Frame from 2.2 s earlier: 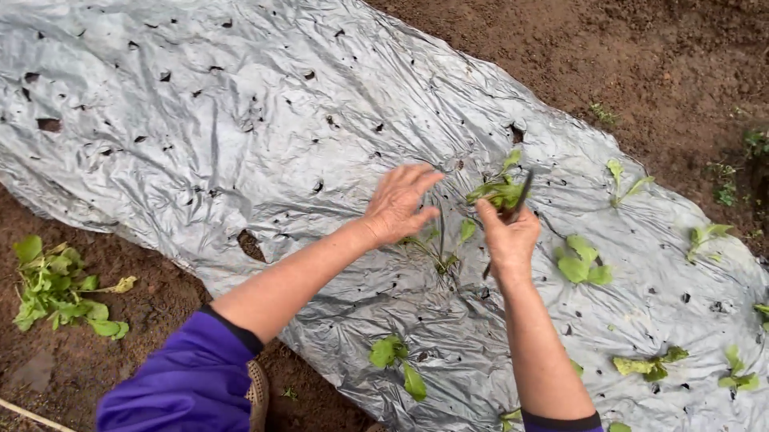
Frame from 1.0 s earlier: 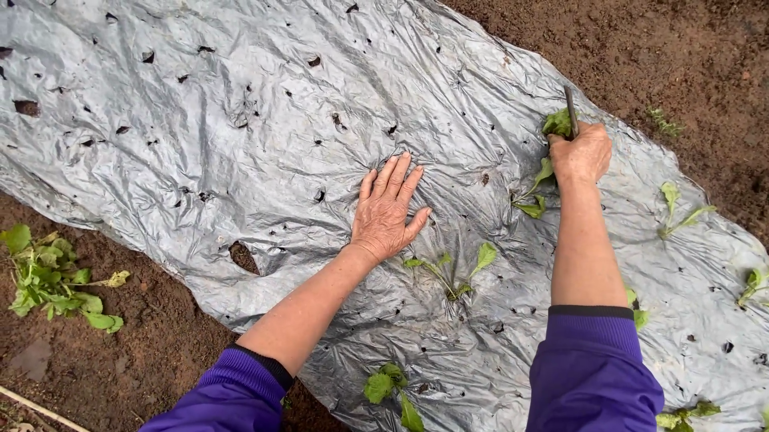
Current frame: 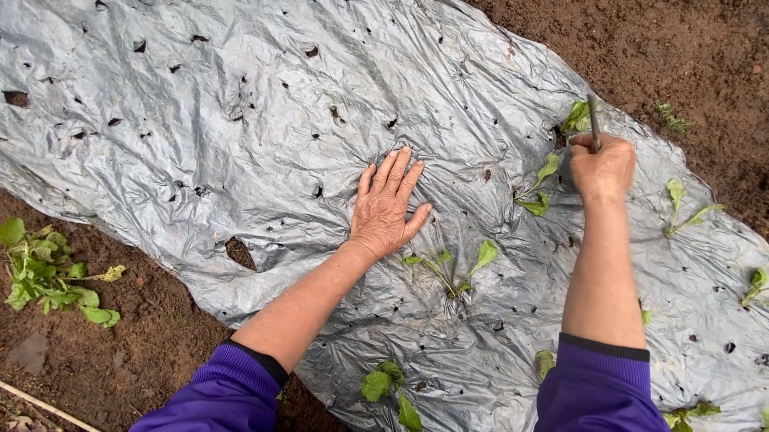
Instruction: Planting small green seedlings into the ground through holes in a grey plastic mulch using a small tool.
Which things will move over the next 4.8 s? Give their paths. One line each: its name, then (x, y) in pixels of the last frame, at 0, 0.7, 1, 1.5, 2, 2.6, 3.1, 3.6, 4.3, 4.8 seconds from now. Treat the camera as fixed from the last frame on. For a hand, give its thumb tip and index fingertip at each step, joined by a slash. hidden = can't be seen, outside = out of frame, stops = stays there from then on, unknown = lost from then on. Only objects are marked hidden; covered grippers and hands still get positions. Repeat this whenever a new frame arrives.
thin dark planting stick: (596, 134) (573, 135) (570, 142) (551, 351) (586, 321) (580, 186) (570, 170) (577, 145) (492, 326) (512, 322)
left hand: (428, 205)/(420, 162) (427, 206)/(419, 163) (428, 205)/(420, 162) (426, 212)/(420, 168) (333, 288)/(359, 232) (353, 282)/(363, 217) (351, 279)/(365, 213) (351, 279)/(364, 214) (271, 322)/(293, 251) (267, 321)/(277, 252)
right hand: (573, 153)/(572, 142) (575, 155)/(564, 140) (574, 159)/(565, 145) (524, 337)/(540, 331) (583, 319)/(577, 306) (560, 178)/(547, 145) (569, 174)/(558, 137) (576, 167)/(557, 146) (483, 296)/(468, 304) (498, 298)/(484, 311)

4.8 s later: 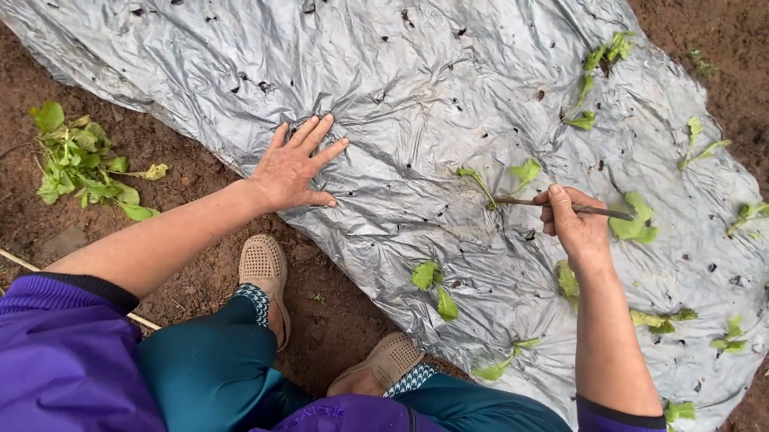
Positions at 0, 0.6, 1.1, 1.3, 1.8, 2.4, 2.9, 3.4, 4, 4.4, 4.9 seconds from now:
thin dark planting stick: (565, 206) (482, 264) (384, 230) (383, 220) (378, 205) (357, 214) (422, 214) (420, 208) (413, 208) (406, 242) (333, 184)
small green seedling: hidden hidden hidden hidden hidden hidden hidden hidden (110, 159) (119, 147) (210, 154)
left hand: (333, 205)/(348, 140) (333, 222)/(349, 161) (329, 225)/(344, 164) (329, 225)/(342, 165) (333, 222)/(342, 162) (330, 220)/(341, 159) (275, 192)/(262, 148) (94, 162)/(48, 158) (127, 173)/(104, 162) (126, 144)/(108, 141) (230, 153)/(226, 137)
right hand: (555, 186)/(538, 200) (456, 234)/(442, 234) (372, 221)/(362, 214) (371, 210)/(364, 210) (364, 193)/(359, 201) (337, 200)/(334, 201) (406, 197)/(402, 204) (409, 195)/(411, 200) (394, 191)/(394, 199) (376, 208)/(377, 208) (303, 197)/(300, 181)

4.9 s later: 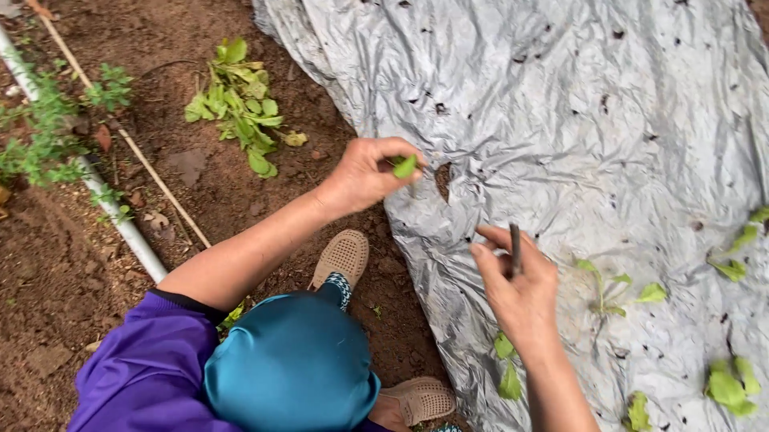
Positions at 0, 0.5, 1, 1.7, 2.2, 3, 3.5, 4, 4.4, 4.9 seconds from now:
thin dark planting stick: (515, 250) (541, 268) (513, 262) (489, 239) (502, 244) (510, 248) (483, 251) (668, 270) (656, 230) (646, 216)
small green seedling: (404, 167) (519, 228) (503, 226) (484, 228) (495, 241) (489, 240) (478, 240) stops
left hand: (420, 174)/(427, 159) (517, 252)/(555, 213) (445, 244)/(472, 216) (470, 238)/(480, 220) (462, 245)/(468, 235) (466, 241)/(467, 235) (458, 246)/(479, 221) (458, 253)/(485, 222) (526, 213)/(596, 174) (522, 216)/(584, 172)
right hand: (477, 247)/(480, 230) (501, 249)/(510, 254) (477, 242)/(484, 251) (465, 239)/(472, 243) (470, 238)/(474, 237) (479, 244)/(491, 236) (465, 245)/(474, 243) (690, 243)/(658, 240) (662, 216)/(654, 219) (645, 204)/(634, 203)

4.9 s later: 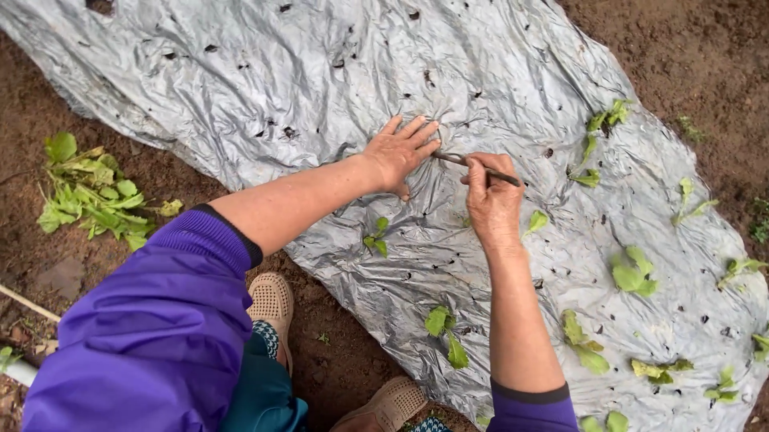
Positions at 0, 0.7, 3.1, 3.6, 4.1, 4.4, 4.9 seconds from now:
thin dark planting stick: (478, 167) (469, 156) hidden (468, 275) (313, 240) (336, 215) (341, 230)
seedling with rounded leaves: hidden hidden (115, 208) (152, 191) (248, 233) (271, 219) (300, 215)
left hand: (403, 201)/(437, 143) (402, 201)/(438, 140) (123, 216)/(119, 209) (150, 194)/(148, 184) (250, 213)/(256, 211) (226, 172)/(273, 186) (308, 209)/(312, 208)

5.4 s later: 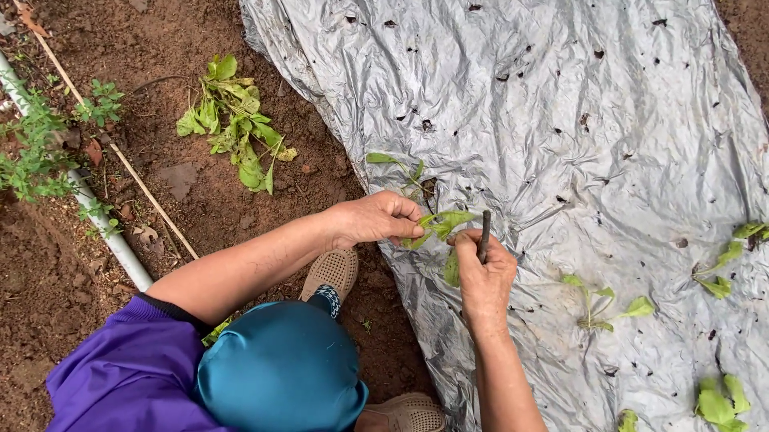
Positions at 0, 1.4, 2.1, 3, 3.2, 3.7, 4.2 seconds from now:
thin dark planting stick: (484, 244) (616, 215) (579, 195) (570, 220) (621, 238) (758, 186) (721, 148)
seedling with rounded leaves: (442, 230) (596, 213) (567, 200) (575, 204) stops
left hand: (425, 230)/(422, 235) (523, 199)/(554, 180) (524, 200)/(555, 181) (529, 213)/(554, 189) (525, 199)/(553, 180) (605, 174)/(656, 130) (600, 172)/(651, 131)
right hand: (458, 237)/(452, 241) (577, 203)/(589, 200) (572, 206)/(570, 197) (566, 229)/(580, 207) (596, 237)/(615, 221) outside/(738, 175) (725, 131)/(701, 140)

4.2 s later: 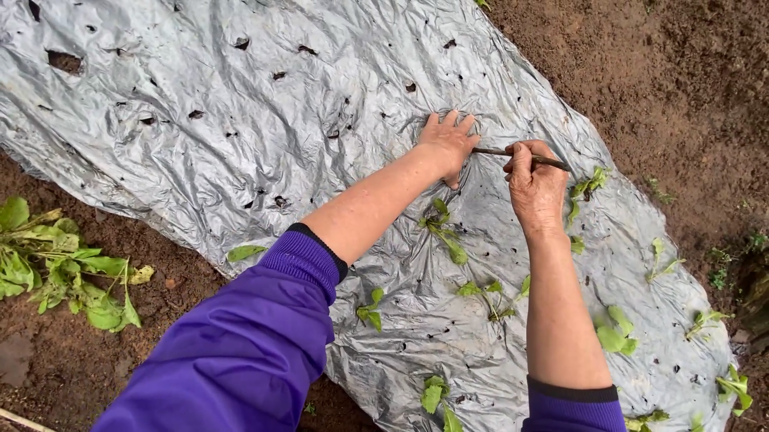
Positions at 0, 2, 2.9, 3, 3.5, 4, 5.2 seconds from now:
thin dark planting stick: (521, 156) (522, 276) (402, 308) (366, 292) (466, 249) (525, 174) (506, 148)
seedling with a long leaf: hidden hidden (151, 205) (249, 203) (467, 215) (532, 139) (499, 134)
left hand: (451, 189)/(476, 140) (37, 303)/(5, 291) (149, 239)/(148, 239) (232, 239)/(230, 234) (386, 227)/(402, 205) (411, 200)/(426, 160) (454, 185)/(465, 145)
right hand: (518, 143)/(507, 152) (500, 266)/(500, 266) (380, 307)/(378, 299) (342, 299)/(339, 287) (437, 212)/(445, 217) (502, 143)/(509, 144) (484, 152)/(488, 148)

